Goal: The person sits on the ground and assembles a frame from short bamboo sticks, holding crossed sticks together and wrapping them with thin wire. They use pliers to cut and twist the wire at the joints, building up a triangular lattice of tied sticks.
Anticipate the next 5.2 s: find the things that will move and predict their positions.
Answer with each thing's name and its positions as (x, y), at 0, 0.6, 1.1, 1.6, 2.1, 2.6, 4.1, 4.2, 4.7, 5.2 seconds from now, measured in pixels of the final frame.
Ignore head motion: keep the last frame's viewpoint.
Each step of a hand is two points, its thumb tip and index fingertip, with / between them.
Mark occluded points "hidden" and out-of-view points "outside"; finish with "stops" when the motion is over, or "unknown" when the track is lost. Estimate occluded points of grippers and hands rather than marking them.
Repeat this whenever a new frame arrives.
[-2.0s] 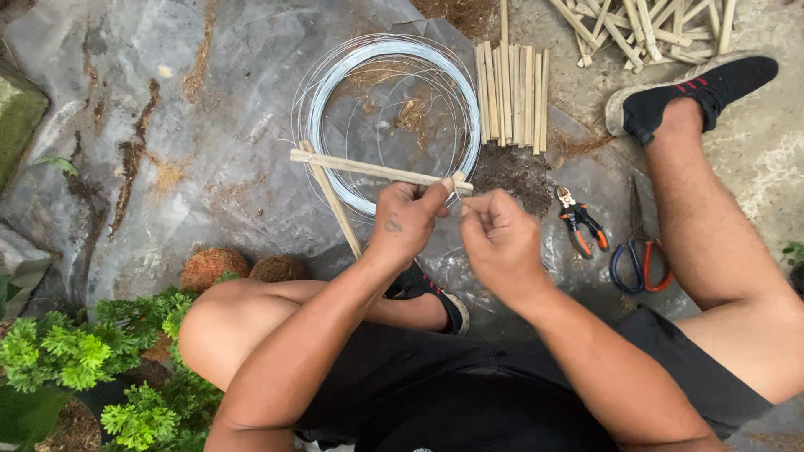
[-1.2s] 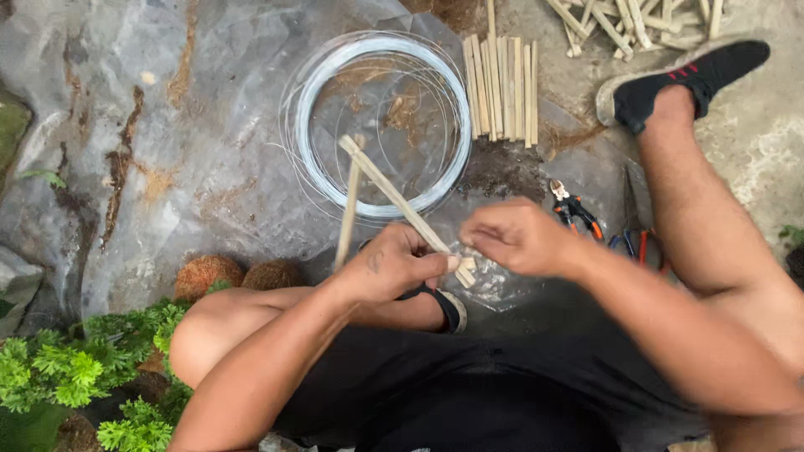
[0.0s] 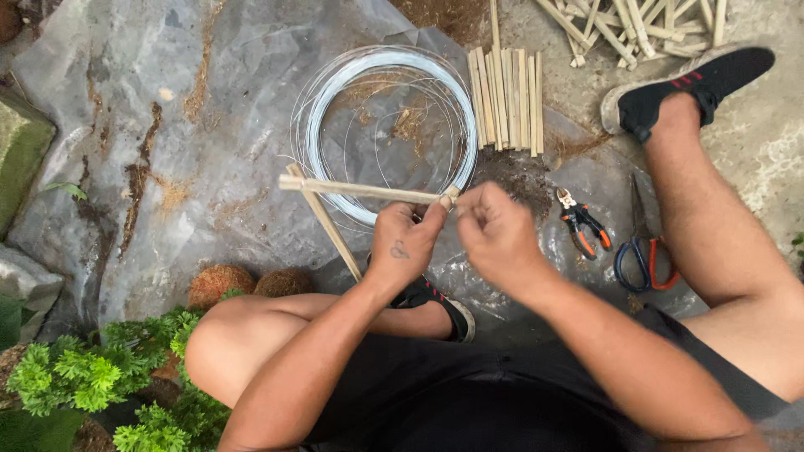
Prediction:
triangular bamboo stick frame: (362, 201) (369, 214) (421, 243) (410, 228) (409, 233) (383, 210) (395, 223) (397, 224) (391, 232) (363, 204)
black and orange wire cutters: (579, 222) (579, 222) (579, 222) (579, 222) (579, 222) (579, 222) (579, 222) (579, 222) (579, 222) (533, 224)
short piece of thin wire: (452, 201) (438, 184) (453, 177) (452, 178) (455, 177) (447, 181) (459, 180) (455, 184) (455, 187) (436, 169)
left hand: (445, 203)/(443, 215) (425, 185)/(433, 180) (455, 199)/(441, 170) (441, 195)/(444, 170) (448, 194)/(445, 173) (439, 186)/(438, 173) (447, 189)/(449, 170) (448, 191)/(448, 170) (446, 197)/(449, 177) (418, 173)/(421, 157)
right hand: (463, 209)/(463, 208) (442, 196)/(444, 188) (457, 173)/(457, 189) (455, 182)/(458, 187) (460, 182)/(461, 188) (455, 189)/(453, 188) (464, 190)/(468, 177) (462, 193)/(472, 176) (460, 190)/(457, 200) (554, 183)/(585, 168)

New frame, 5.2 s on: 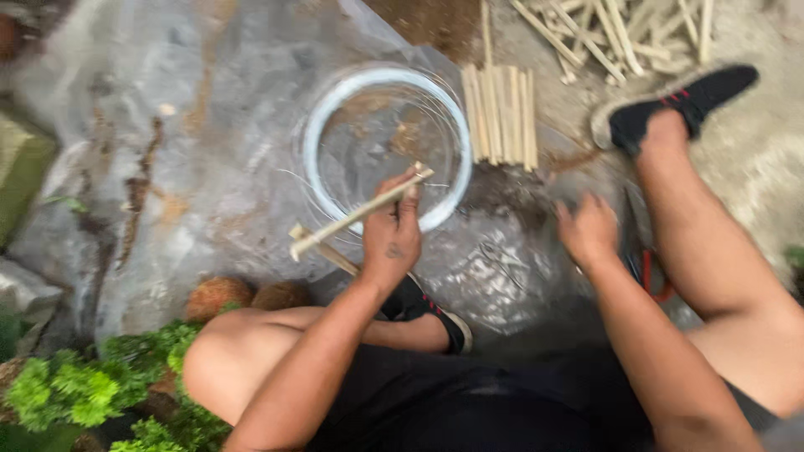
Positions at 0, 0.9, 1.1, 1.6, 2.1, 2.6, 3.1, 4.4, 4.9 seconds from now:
triangular bamboo stick frame: (359, 218) (372, 225) (374, 223) (376, 227) (377, 227) (379, 228) (374, 224) (351, 212) (358, 213)
black and orange wire cutters: (527, 236) (450, 240) (444, 239) (450, 234) (449, 232) (449, 233) (456, 232) (591, 228) (591, 228)
gray metal pliers: (498, 265) hidden hidden hidden hidden hidden hidden (486, 236) (456, 228)
right hand: (548, 195)/(578, 180) (450, 273)/(439, 257) (445, 262)/(439, 245) (449, 256)/(440, 246) (449, 257)/(439, 244) (448, 259)/(439, 249) (456, 259)/(440, 243) (487, 259)/(486, 241) (470, 263)/(457, 210)

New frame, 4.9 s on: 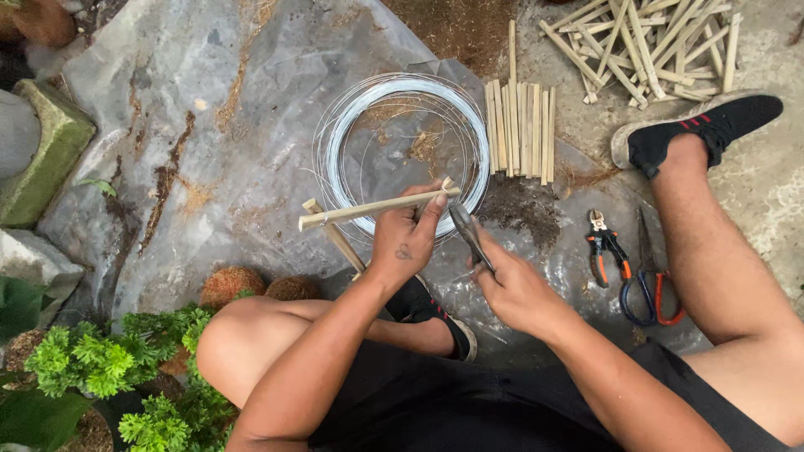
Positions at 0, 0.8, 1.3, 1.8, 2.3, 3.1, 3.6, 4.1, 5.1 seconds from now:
gray metal pliers: (470, 235) (472, 237) (474, 251) (474, 236) (472, 237) (473, 220) (487, 242) (476, 215) (479, 231)
left hand: (442, 198)/(440, 187) (442, 199)/(441, 186) (443, 206)/(447, 193) (446, 201)/(443, 190) (445, 208)/(444, 194) (446, 190)/(445, 179) (451, 198)/(456, 181) (447, 190)/(447, 183) (445, 191)/(443, 182)
right hand: (481, 271)/(472, 218) (469, 257)/(476, 278) (483, 273)/(465, 285) (485, 271)/(490, 222) (477, 268)/(473, 245) (489, 260)/(490, 204) (490, 266)/(468, 258) (498, 259)/(500, 202) (481, 257)/(464, 246)

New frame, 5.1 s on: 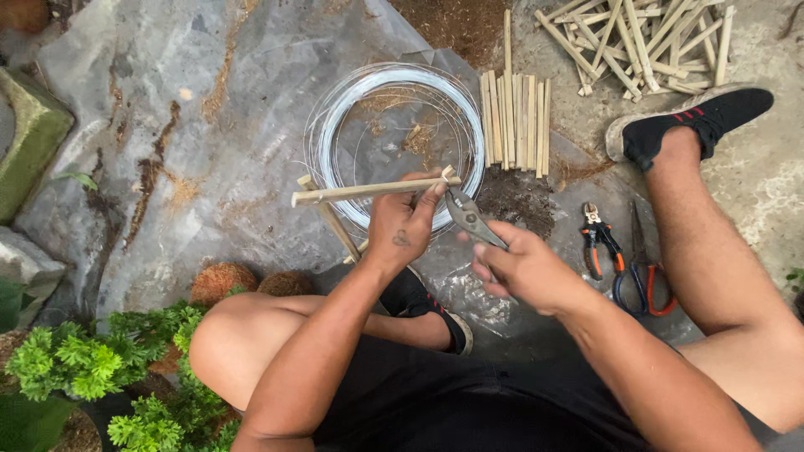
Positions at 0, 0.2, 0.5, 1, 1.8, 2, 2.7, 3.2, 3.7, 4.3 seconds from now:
triangular bamboo stick frame: (369, 198) (369, 200) (362, 192) (366, 194) (364, 190) (361, 193) (372, 197) (359, 208) (365, 213) (389, 218)
black and orange wire cutters: (599, 237) (599, 237) (599, 237) (599, 237) (599, 237) (599, 237) (599, 237) (599, 237) (599, 237) (581, 236)
gray metal pliers: (475, 225) (476, 234) (473, 232) (463, 204) (476, 226) (477, 219) (473, 214) (477, 244) (520, 235) (522, 242)
left hand: (442, 184)/(439, 174) (442, 189)/(439, 177) (432, 180)/(435, 174) (433, 178)/(434, 167) (433, 183)/(441, 171) (434, 178)/(437, 167) (440, 182)/(443, 169) (427, 179)/(429, 160) (418, 179)/(426, 162) (429, 175)/(428, 146)
right hand: (478, 250)/(460, 240) (484, 255)/(458, 250) (477, 250)/(460, 225) (488, 244)/(482, 189) (485, 244)/(456, 233) (488, 250)/(476, 211) (482, 243)/(468, 224) (491, 259)/(466, 245) (521, 242)/(536, 235) (570, 213)/(563, 218)

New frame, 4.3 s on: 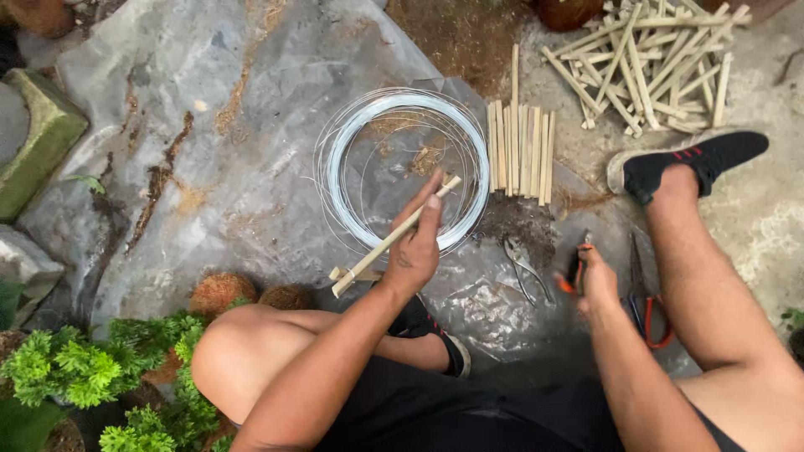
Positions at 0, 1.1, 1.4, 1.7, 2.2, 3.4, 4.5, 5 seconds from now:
black and orange wire cutters: (582, 266) (453, 227) (451, 227) (444, 227) (445, 228) (483, 235) (496, 229) (509, 241)
left hand: (435, 199)/(436, 170) (427, 188)/(433, 171) (425, 191)/(428, 175) (420, 193)/(422, 181) (419, 196)/(422, 184) (423, 203)/(447, 205) (424, 205)/(449, 215) (425, 204)/(449, 213)
right hand: (570, 241)/(563, 245) (458, 249)/(467, 200) (451, 251)/(463, 205) (436, 249)/(460, 207) (443, 254)/(458, 207) (479, 258)/(505, 220) (490, 253)/(521, 211) (483, 256)/(516, 210)

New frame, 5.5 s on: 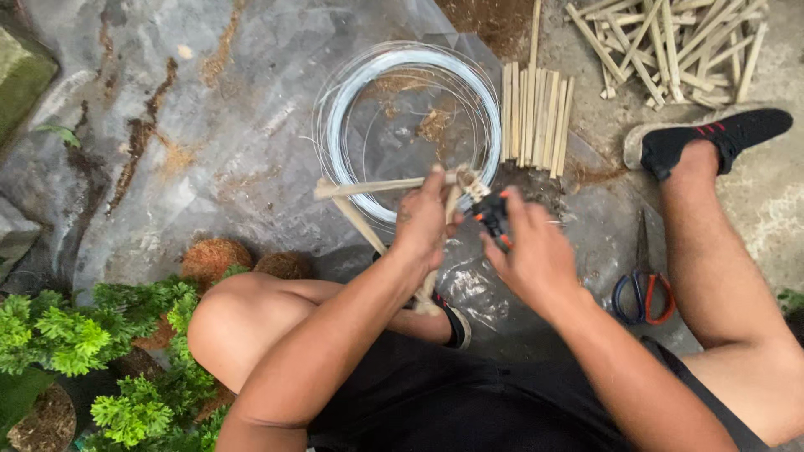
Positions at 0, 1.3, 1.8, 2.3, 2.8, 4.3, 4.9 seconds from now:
triangular bamboo stick frame: (400, 218) (447, 233) (490, 212) (467, 179) (468, 179) (454, 175) (470, 187)
black and orange wire cutters: (489, 210) (566, 236) (583, 253) stops
left hand: (435, 171)/(459, 185) (489, 297)/(471, 290) (462, 268)/(471, 237) (418, 188)/(422, 196) (419, 183)/(418, 182) (415, 183)/(427, 166) (416, 194)/(417, 189)
right hand: (485, 237)/(516, 186) (538, 227)/(566, 218) (545, 215)/(533, 210) (527, 208)/(514, 203) (505, 208)/(495, 211) (503, 202)/(492, 198) (513, 215)/(499, 207)

